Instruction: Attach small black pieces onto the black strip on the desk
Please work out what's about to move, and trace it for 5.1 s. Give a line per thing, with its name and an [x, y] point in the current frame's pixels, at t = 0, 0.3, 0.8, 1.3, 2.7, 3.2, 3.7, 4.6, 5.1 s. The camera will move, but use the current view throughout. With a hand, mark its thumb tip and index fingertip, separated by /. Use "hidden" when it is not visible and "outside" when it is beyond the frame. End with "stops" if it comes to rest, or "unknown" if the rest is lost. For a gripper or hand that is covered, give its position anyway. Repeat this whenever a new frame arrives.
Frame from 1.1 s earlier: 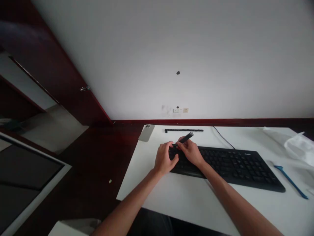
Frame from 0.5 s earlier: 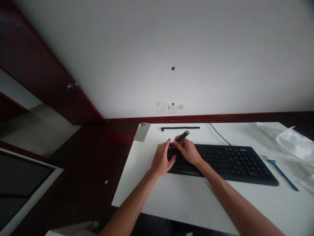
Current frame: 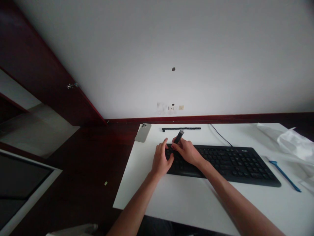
black multi-tool with metal tip: [179, 137] [172, 139] [178, 139] [186, 135] [193, 131] stops
small black keycap: hidden hidden hidden [165, 152] [163, 139] [166, 134] [165, 133] stops
left hand: [170, 154]/[167, 139] [169, 153]/[171, 149] [170, 152]/[171, 149] [170, 152]/[172, 149] [164, 141]/[161, 140] [167, 135]/[164, 135] [167, 134]/[164, 136] [166, 134]/[163, 133] [166, 133]/[161, 132]
right hand: [173, 144]/[172, 143] [170, 146]/[168, 146] [174, 146]/[172, 146] [179, 139]/[178, 138] [186, 134]/[184, 135] stops

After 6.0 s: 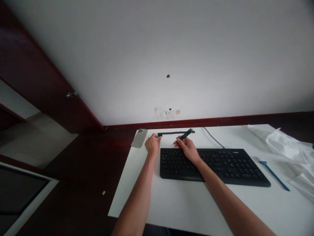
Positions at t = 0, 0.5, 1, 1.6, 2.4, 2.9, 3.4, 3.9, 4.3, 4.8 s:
black multi-tool with metal tip: [186, 134] [185, 134] [185, 134] [179, 139] [174, 140] [172, 144] [176, 144] [178, 142] [187, 135] [190, 133]
small black keycap: hidden hidden hidden hidden hidden hidden hidden hidden [165, 156] [162, 146]
left hand: [160, 137]/[157, 138] [160, 137]/[158, 139] [161, 136]/[159, 138] [170, 161]/[168, 147] [166, 158]/[164, 146] [168, 155]/[168, 153] [169, 155]/[170, 153] [169, 156]/[170, 153] [169, 156]/[170, 152] [165, 146]/[165, 147]
right hand: [177, 138]/[177, 139] [177, 138]/[177, 139] [176, 139]/[176, 140] [173, 144]/[173, 144] [170, 149]/[169, 148] [169, 151]/[167, 151] [172, 150]/[170, 152] [173, 150]/[172, 151] [179, 138]/[179, 138] [181, 137]/[181, 137]

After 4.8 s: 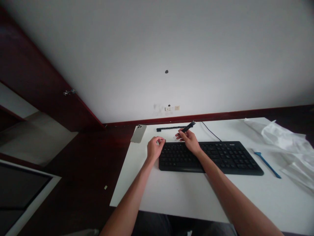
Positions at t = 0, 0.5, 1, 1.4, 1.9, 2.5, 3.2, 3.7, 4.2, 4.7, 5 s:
small black keycap: [160, 140] [162, 136] [162, 135] [162, 133] [163, 132] stops
left hand: [164, 140]/[164, 141] [162, 135]/[161, 136] [163, 137]/[161, 137] [162, 135]/[161, 135] [162, 133]/[161, 134] [162, 133]/[160, 134] [163, 132]/[160, 134] [163, 133]/[159, 135] [162, 132]/[160, 134] [160, 129]/[160, 134] [166, 145]/[163, 148]

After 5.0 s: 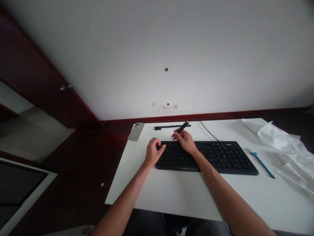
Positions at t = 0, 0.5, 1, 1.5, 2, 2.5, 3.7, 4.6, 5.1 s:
black multi-tool with metal tip: [183, 127] [179, 129] [176, 131] [175, 131] [172, 134] [176, 136] [184, 136] [184, 144] [184, 144]
left hand: [164, 144]/[160, 147] [167, 146]/[167, 145] [166, 149]/[169, 147] [165, 149]/[169, 147] [165, 148]/[167, 144] [168, 148]/[168, 146] [170, 138]/[173, 136] [184, 157]/[180, 152] [185, 160]/[184, 148]
right hand: [175, 132]/[175, 132] [172, 134]/[173, 135] [170, 138]/[170, 137] [170, 139]/[170, 139] [168, 141]/[167, 142] [171, 143]/[170, 144] [183, 142]/[179, 144] [189, 152]/[185, 155] [189, 153]/[185, 157]

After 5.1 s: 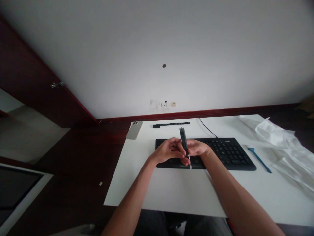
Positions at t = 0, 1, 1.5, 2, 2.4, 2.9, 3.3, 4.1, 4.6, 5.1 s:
black multi-tool with metal tip: [184, 142] [184, 143] [184, 143] [188, 139] [189, 124] stops
small black keycap: hidden hidden hidden hidden hidden [168, 144] [164, 132] [163, 134] [161, 132] [162, 128]
left hand: [186, 158]/[184, 145] [186, 157]/[184, 149] [185, 156]/[184, 145] [182, 159]/[181, 153] [168, 146]/[168, 142] [169, 145]/[169, 144] [163, 131]/[162, 131] [162, 132]/[162, 133] [162, 133]/[162, 134] [161, 128]/[162, 128]
right hand: [190, 151]/[185, 155] [191, 152]/[186, 157] [190, 152]/[185, 156] [192, 147]/[186, 149] [184, 125]/[184, 125] [183, 126]/[181, 127] stops

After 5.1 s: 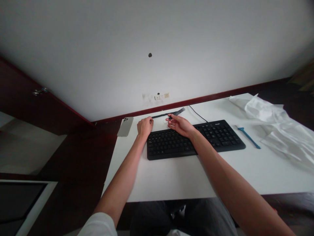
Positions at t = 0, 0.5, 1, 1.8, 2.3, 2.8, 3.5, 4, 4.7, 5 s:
black multi-tool with metal tip: [176, 113] [176, 113] [175, 114] [175, 118] [171, 120] [170, 120] [163, 126] [166, 125] [169, 124] [169, 125]
left hand: [152, 121]/[152, 121] [151, 121]/[150, 118] [153, 121]/[152, 122] [159, 135]/[162, 136] [159, 135]/[162, 137] [159, 136]/[162, 136] [159, 137]/[161, 134] [162, 137]/[162, 134] stops
right hand: [171, 115]/[169, 116] [171, 115]/[168, 116] [169, 116]/[168, 117] [166, 123]/[167, 123] [164, 127]/[164, 127] [163, 128]/[163, 129] [160, 134]/[158, 133] [163, 133]/[159, 133] [164, 132]/[162, 133] [164, 132]/[162, 133]

